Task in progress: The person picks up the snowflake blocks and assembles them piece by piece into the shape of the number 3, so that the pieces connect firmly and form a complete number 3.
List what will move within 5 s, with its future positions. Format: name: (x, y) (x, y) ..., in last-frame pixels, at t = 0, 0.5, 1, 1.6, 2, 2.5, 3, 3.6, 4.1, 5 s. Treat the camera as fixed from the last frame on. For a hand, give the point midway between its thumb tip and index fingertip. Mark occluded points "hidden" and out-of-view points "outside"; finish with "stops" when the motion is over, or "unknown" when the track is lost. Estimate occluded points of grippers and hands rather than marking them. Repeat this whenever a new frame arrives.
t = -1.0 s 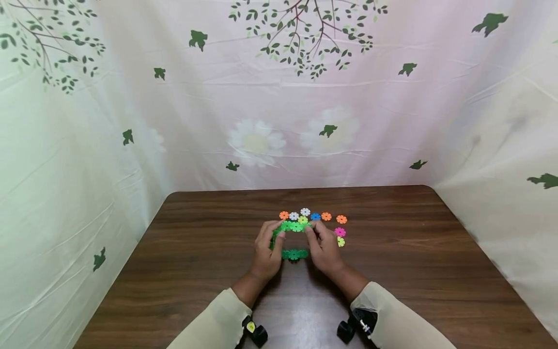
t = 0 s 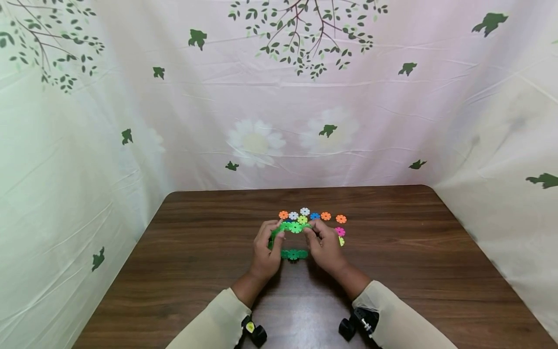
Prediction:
green snowflake block assembly: (289, 238) (290, 239) (290, 238) (292, 238) (287, 227) (275, 226) (269, 227) (269, 229) stops
right hand: (309, 234) (309, 235) (309, 228) (312, 217) (316, 218) (314, 219) (319, 220) (325, 225) (336, 228) (341, 239)

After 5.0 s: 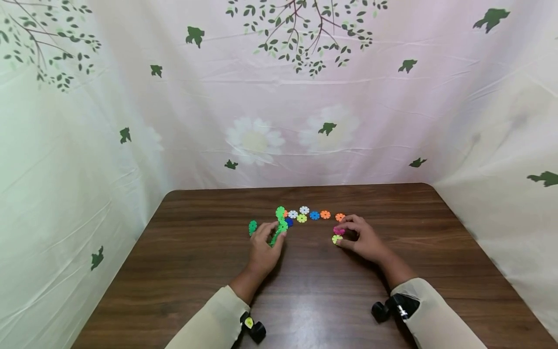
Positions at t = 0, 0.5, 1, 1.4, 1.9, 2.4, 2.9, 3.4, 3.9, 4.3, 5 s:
yellow snowflake block: (337, 239) (337, 240) (337, 240) (330, 238) (319, 235) (302, 234) (297, 236) (299, 239) (300, 238) (297, 237) (295, 238)
left hand: (286, 229) (286, 229) (286, 229) (286, 230) (288, 231) (289, 232) (291, 233) (293, 235) stops
right hand: (341, 238) (340, 243) (339, 244) (334, 244) (322, 241) (306, 239) (303, 240) (302, 241) (302, 242) (301, 241) (305, 239)

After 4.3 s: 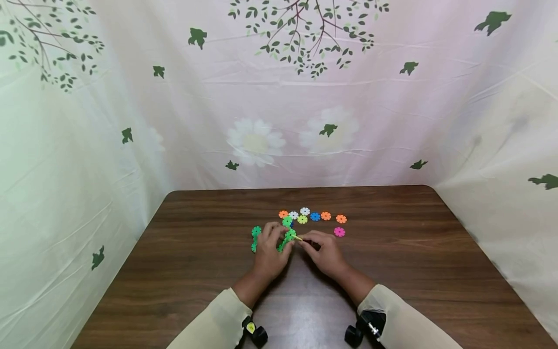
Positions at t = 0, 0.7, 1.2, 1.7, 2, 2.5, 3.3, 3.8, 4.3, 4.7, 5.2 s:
pink snowflake block: (339, 232) (339, 232) (339, 232) (339, 232) (339, 232) (339, 231) (319, 233) (316, 233) (306, 241) stops
right hand: (302, 243) (306, 241) (319, 232) (336, 225) (341, 226) (344, 232) (322, 234) (319, 236) (310, 246) (307, 248) (307, 249)

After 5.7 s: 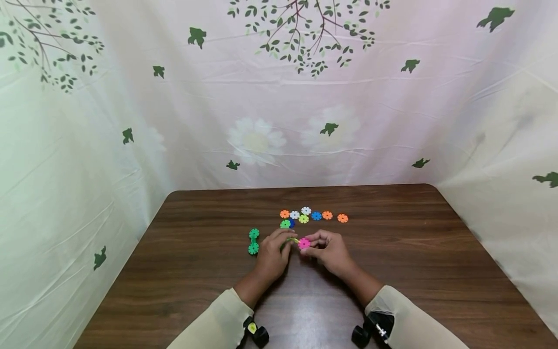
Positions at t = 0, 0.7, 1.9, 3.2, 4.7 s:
right hand: (308, 249) (308, 248) (306, 249) (309, 244) (326, 226)

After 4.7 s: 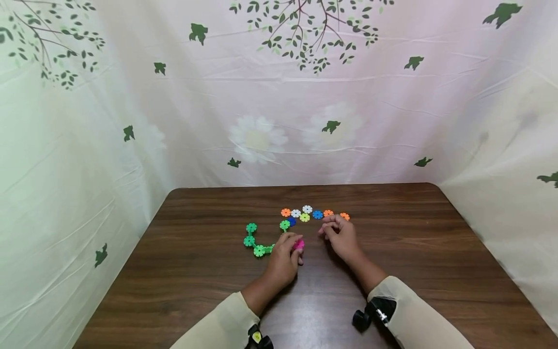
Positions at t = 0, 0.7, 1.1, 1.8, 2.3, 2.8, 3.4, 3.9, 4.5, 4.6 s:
orange snowflake block: (344, 216) (344, 216) (344, 216) (344, 217) (343, 219) (340, 221) (326, 224) (313, 234) (305, 239) (305, 239)
right hand: (328, 225) (340, 216) (339, 218) (347, 217) (348, 220) (344, 222) (332, 226) (320, 236) (312, 244) (311, 244)

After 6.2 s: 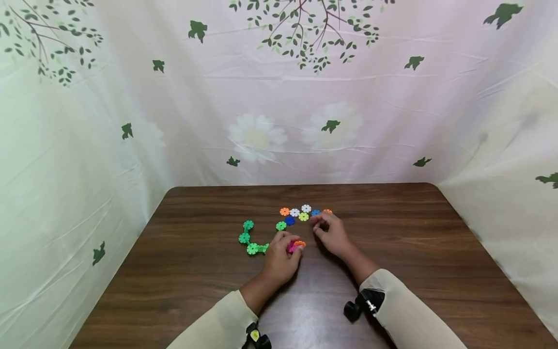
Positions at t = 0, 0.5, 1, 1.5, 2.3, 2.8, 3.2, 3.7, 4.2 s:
light blue snowflake block: (316, 212) (316, 212) (316, 212) (317, 215) (315, 218) (314, 226) (313, 232) (309, 238) (309, 242)
right hand: (317, 225) (321, 214) (321, 212) (321, 216) (319, 217) (316, 224) (314, 233) (311, 242) (311, 246)

